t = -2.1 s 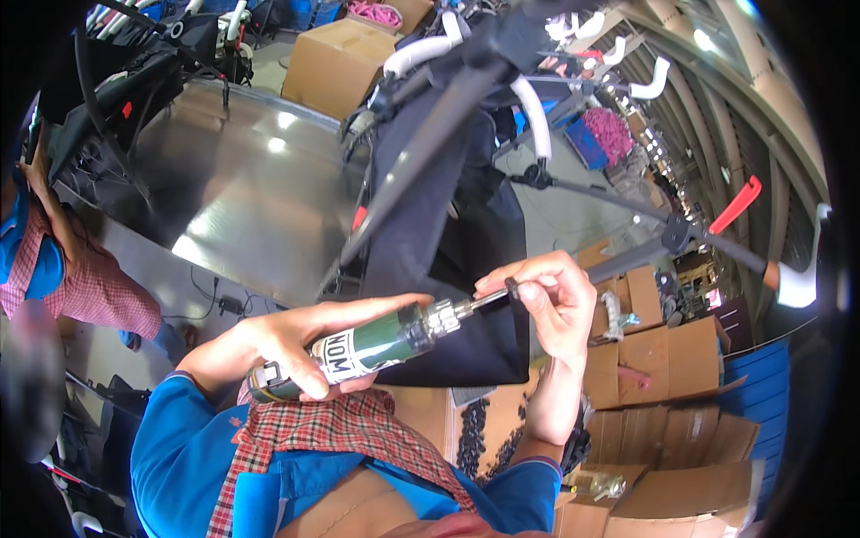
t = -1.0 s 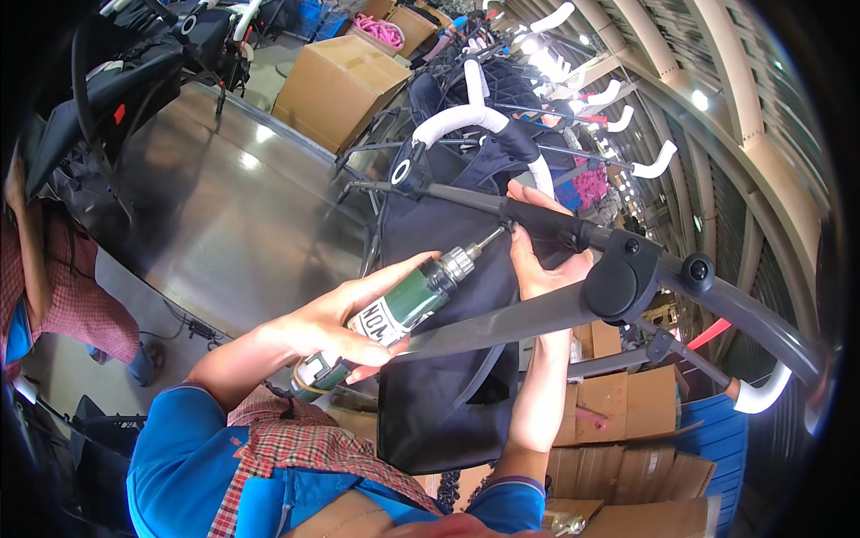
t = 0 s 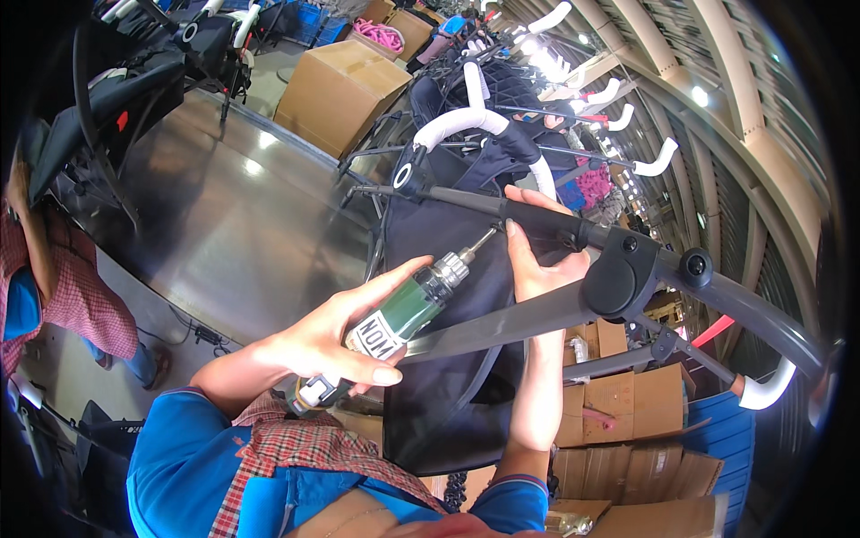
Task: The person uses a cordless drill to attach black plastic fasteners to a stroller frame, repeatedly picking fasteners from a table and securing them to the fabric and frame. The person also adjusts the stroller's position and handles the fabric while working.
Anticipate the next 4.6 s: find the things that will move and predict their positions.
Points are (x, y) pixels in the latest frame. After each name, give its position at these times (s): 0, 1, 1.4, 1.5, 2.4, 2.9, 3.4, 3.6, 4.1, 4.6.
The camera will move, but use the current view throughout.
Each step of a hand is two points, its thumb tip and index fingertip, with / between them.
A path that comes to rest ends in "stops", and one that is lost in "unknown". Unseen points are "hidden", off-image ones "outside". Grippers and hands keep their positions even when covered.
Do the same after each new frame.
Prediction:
green electric drill: (390, 327) (422, 327) (376, 345) (364, 350) (300, 390) (125, 434) (47, 385) (34, 412) (107, 433) (35, 405)
black stroller frame with fabric seat: (468, 282) (470, 260) (470, 263) (465, 263) (465, 266) (446, 271) (423, 251) stops
left hand: (398, 382)/(425, 263) (444, 353)/(457, 261) (397, 361)/(412, 285) (385, 363)/(393, 292) (312, 375)/(296, 330) (95, 417)/(94, 406) unknown
right hand: (512, 220)/(524, 192) (527, 230)/(536, 193) (556, 217)/(581, 194) (565, 216)/(581, 199) (570, 189)/(578, 174) (549, 198)/(580, 187) (553, 195)/(575, 193) (550, 188)/(570, 186) (547, 184)/(565, 181) (546, 182)/(562, 178)

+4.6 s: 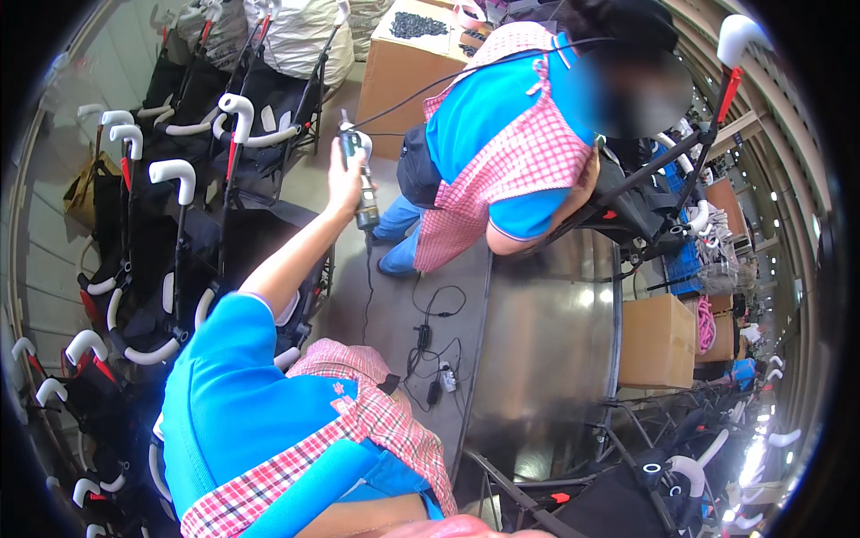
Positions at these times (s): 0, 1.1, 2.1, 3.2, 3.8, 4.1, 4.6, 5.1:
green electric drill: (359, 178) (356, 269) (395, 426) (416, 419) (408, 407) (386, 403) (398, 401) (411, 414)
black stroller frame with fabric seat: (615, 502) (616, 503) outside outside (635, 528) (626, 528) outside outside
left hand: (363, 154)/(346, 135) (383, 256)/(378, 242) (425, 437)/(427, 423) (444, 422)/(436, 426) (439, 403)/(431, 406) (422, 398)/(412, 404) (429, 400)/(418, 406) (445, 415)/(429, 425)

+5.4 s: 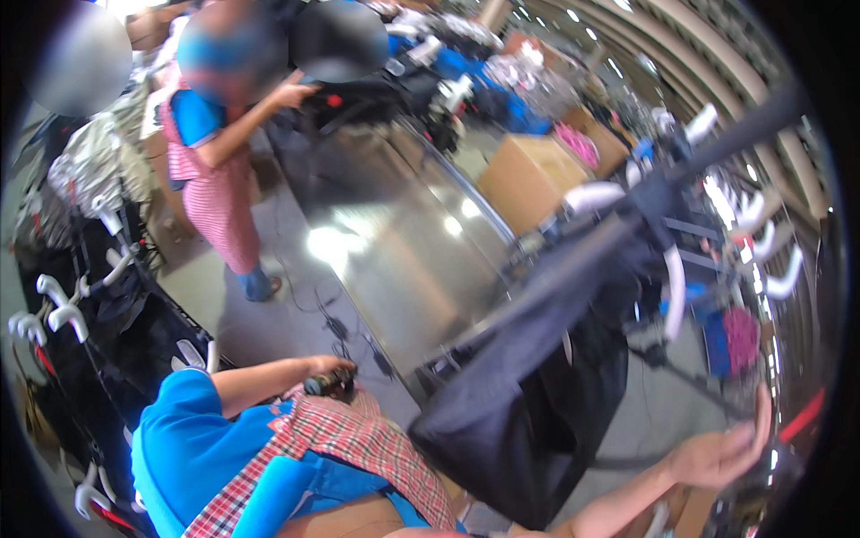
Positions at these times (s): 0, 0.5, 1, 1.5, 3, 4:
green electric drill: (329, 382) (314, 384) (309, 365) (339, 341) (404, 355) (434, 287)
black stroller frame with fabric seat: (558, 343) (531, 336) (439, 210) (363, 142) stops
black stroller frame with fabric seat: hidden hidden (636, 238) (636, 238) (616, 256) (579, 325)
left hand: (351, 363)/(350, 380) (335, 369)/(336, 386) (328, 345)/(330, 362) (363, 334)/(366, 335) (432, 351)/(425, 362) (494, 276)/(480, 288)
right hand: (744, 427)/(759, 398) (577, 388)/(572, 376) (476, 262)/(501, 265) (426, 228)/(440, 221) (622, 318)/(609, 333) (568, 446)/(580, 441)

